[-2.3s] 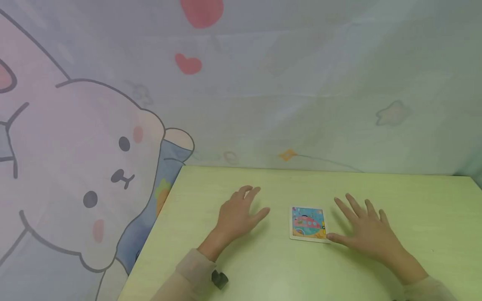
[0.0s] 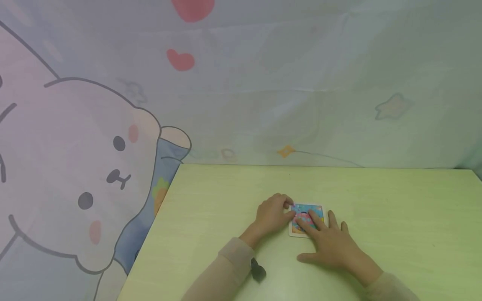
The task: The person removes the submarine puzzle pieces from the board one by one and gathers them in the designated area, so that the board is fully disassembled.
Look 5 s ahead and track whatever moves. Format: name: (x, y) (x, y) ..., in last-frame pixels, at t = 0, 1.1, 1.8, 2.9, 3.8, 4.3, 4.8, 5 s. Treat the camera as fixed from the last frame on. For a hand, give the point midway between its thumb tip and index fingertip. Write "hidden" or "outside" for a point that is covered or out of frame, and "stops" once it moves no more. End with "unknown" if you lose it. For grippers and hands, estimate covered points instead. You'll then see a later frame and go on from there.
blue corner puzzle piece with purple marks: (296, 208) (275, 204) (251, 204) hidden (252, 204) stops
left hand: (289, 205) (268, 197) (246, 197) (265, 198) (296, 206) stops

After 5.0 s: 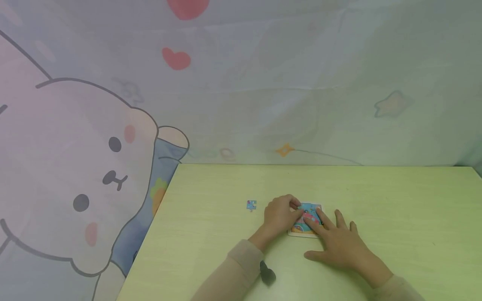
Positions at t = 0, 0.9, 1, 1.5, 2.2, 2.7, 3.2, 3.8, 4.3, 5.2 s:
blue edge puzzle piece with two tabs: (306, 207) (282, 204) (275, 203) (268, 204) stops
left hand: (296, 205) (273, 200) (268, 199) (260, 200) (257, 198) (274, 199) (298, 205) (309, 210) stops

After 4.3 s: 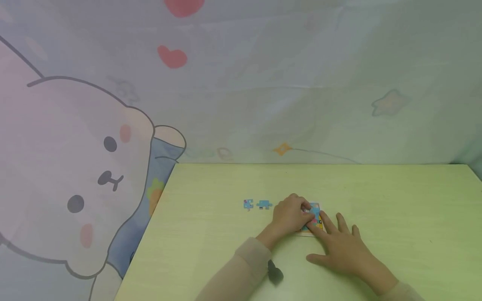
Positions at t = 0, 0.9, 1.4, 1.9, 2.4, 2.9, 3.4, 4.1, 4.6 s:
light blue corner puzzle piece: (315, 208) (316, 206) (311, 203) (286, 201) (278, 203) (278, 204) hidden hidden hidden
left hand: (306, 209) (307, 206) (301, 202) (278, 200) (270, 202) (272, 201) (284, 208) (287, 210) (289, 211)

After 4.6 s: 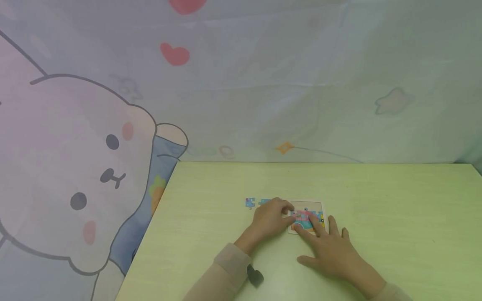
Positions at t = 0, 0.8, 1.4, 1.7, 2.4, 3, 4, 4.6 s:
pale pink edge puzzle piece: (297, 215) (298, 214) (288, 213) (271, 212) (251, 215) stops
left hand: (290, 210) (290, 209) (280, 205) (264, 205) (246, 208) (246, 206) (288, 207) (300, 210)

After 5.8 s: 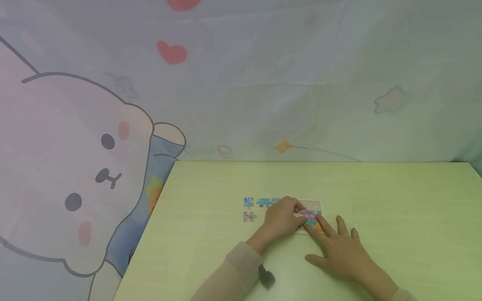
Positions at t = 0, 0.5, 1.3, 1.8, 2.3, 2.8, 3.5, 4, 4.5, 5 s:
bright pink center puzzle piece: (307, 214) (307, 214) (307, 214) (308, 215) (304, 214) (274, 218) (265, 215) stops
left hand: (299, 211) (298, 210) (298, 209) (300, 207) (297, 206) (270, 209) (259, 207) (266, 205) (286, 208) (304, 211)

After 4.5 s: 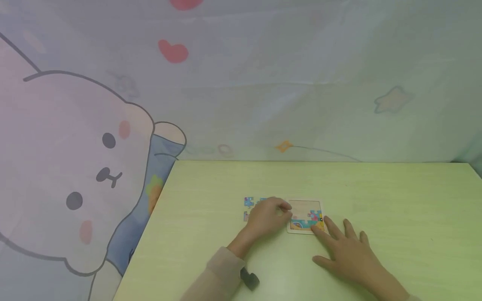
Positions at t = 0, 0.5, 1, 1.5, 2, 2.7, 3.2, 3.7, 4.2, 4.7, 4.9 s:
blue, pink and yellow edge puzzle piece: (316, 216) (316, 216) (316, 216) (316, 218) (316, 213) (292, 211) (281, 214) (278, 219) (281, 218) hidden hidden
left hand: (286, 208) (304, 211) (306, 214) (307, 213) (307, 207) (285, 204) (273, 207) (269, 211) (275, 212) (286, 217) (287, 219)

